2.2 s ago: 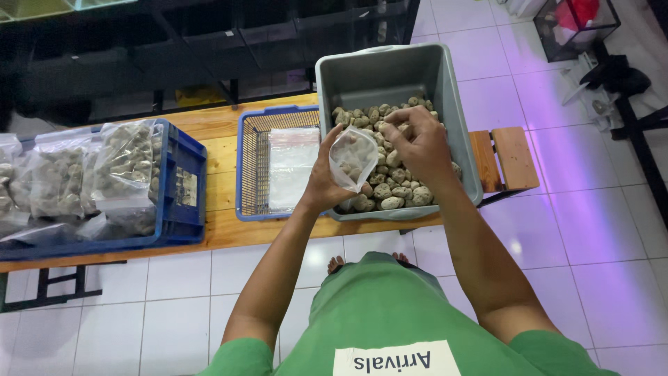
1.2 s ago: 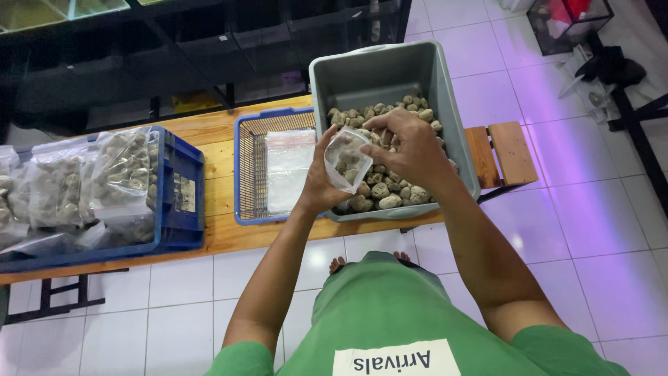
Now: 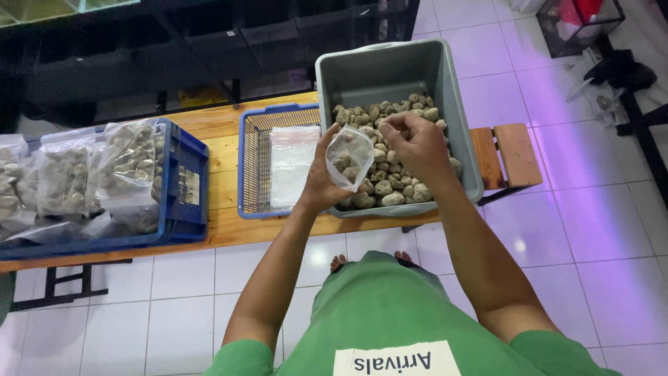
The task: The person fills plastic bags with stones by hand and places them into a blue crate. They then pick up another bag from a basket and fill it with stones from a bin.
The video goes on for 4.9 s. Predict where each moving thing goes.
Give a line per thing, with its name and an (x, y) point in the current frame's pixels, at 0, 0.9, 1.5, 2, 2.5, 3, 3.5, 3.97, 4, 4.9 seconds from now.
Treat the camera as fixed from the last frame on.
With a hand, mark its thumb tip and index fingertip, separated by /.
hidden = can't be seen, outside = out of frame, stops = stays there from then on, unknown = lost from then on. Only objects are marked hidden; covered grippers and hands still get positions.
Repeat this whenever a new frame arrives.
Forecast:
pale oval stone: hidden hidden hidden (382, 121) (344, 169) stops
right hand: (386, 130)/(385, 128) (390, 143)/(398, 119) (371, 156)/(377, 146) (391, 134)/(389, 116) (388, 144)/(390, 138) (395, 158)/(398, 149) (396, 124)/(396, 123) (383, 176)/(385, 170) (383, 176)/(385, 170) (380, 166)/(377, 159)

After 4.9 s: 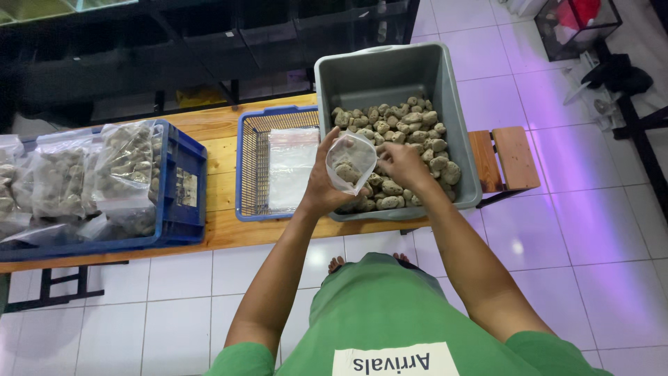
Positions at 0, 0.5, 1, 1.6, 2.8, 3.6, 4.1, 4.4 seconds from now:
right hand: (380, 168)/(377, 161) (379, 159)/(389, 142) (390, 134)/(392, 129) (379, 171)/(384, 165) (395, 177)/(397, 180) (386, 142)/(392, 139) (380, 170)/(389, 160) (383, 133)/(392, 122)

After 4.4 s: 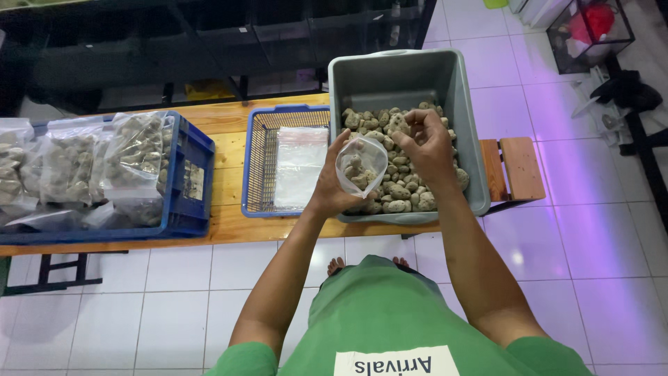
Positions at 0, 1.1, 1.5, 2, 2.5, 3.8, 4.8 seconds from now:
right hand: (396, 137)/(405, 126) (396, 199)/(402, 190) (393, 210)/(402, 186) (394, 161)/(414, 113) (397, 187)/(404, 177) (401, 152)/(408, 147) (415, 208)/(414, 205)

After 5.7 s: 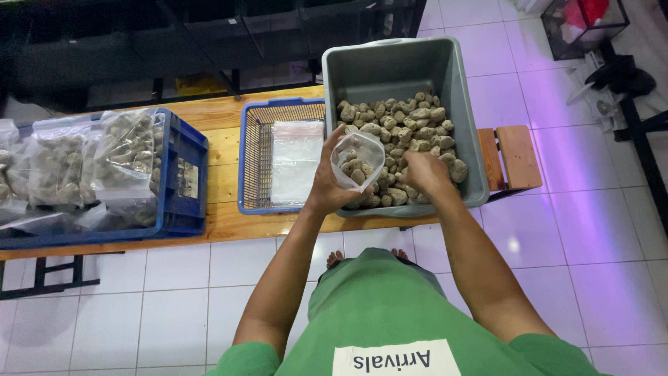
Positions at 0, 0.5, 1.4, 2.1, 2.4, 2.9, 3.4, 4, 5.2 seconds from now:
rough grey-beige stone: hidden hidden hidden hidden hidden (406, 132) (358, 168) (357, 168) hidden
right hand: (405, 182)/(404, 172) (399, 171)/(404, 158) (398, 179)/(396, 170) (400, 130)/(402, 121) (410, 172)/(424, 174) (409, 142)/(418, 131) (400, 146)/(404, 140) (405, 155)/(411, 143) (402, 171)/(406, 170)

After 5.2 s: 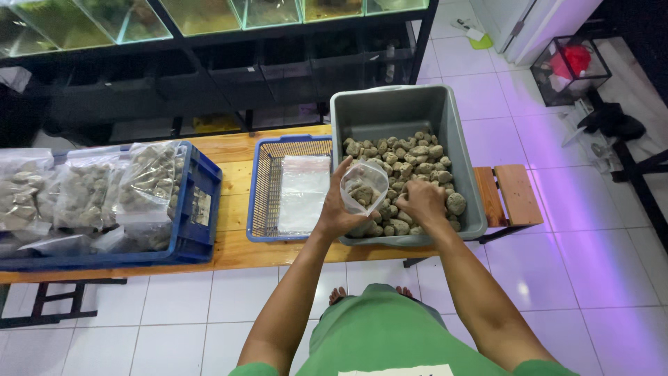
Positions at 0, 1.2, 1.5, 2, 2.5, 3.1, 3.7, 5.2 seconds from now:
right hand: (404, 202)/(408, 201) (409, 216)/(413, 210) (387, 177)/(395, 159) (393, 222)/(397, 212) (388, 227)/(396, 224) (394, 218)/(395, 216) (399, 196)/(399, 189) (386, 167)/(386, 156)

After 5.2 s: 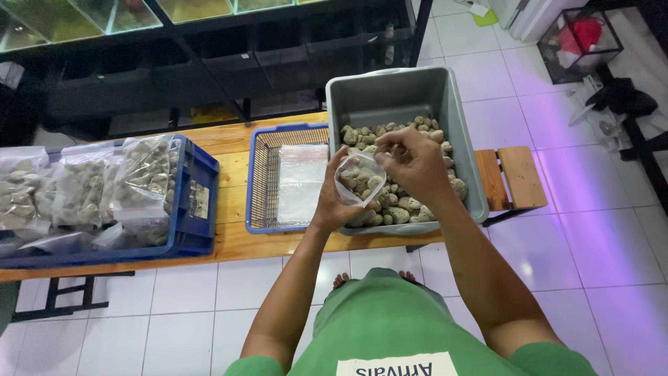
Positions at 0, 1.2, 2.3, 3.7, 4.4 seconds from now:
clear plastic zip bag: (359, 180) (356, 181) (397, 193) (372, 194) (364, 192)
left hand: (379, 211)/(344, 151) (376, 219)/(348, 150) (376, 198)/(367, 198) (392, 223)/(361, 176) (376, 207)/(361, 187)
right hand: (382, 156)/(381, 144) (367, 188)/(365, 175) (433, 186)/(435, 186) (387, 166)/(363, 184) (359, 199)/(363, 187)

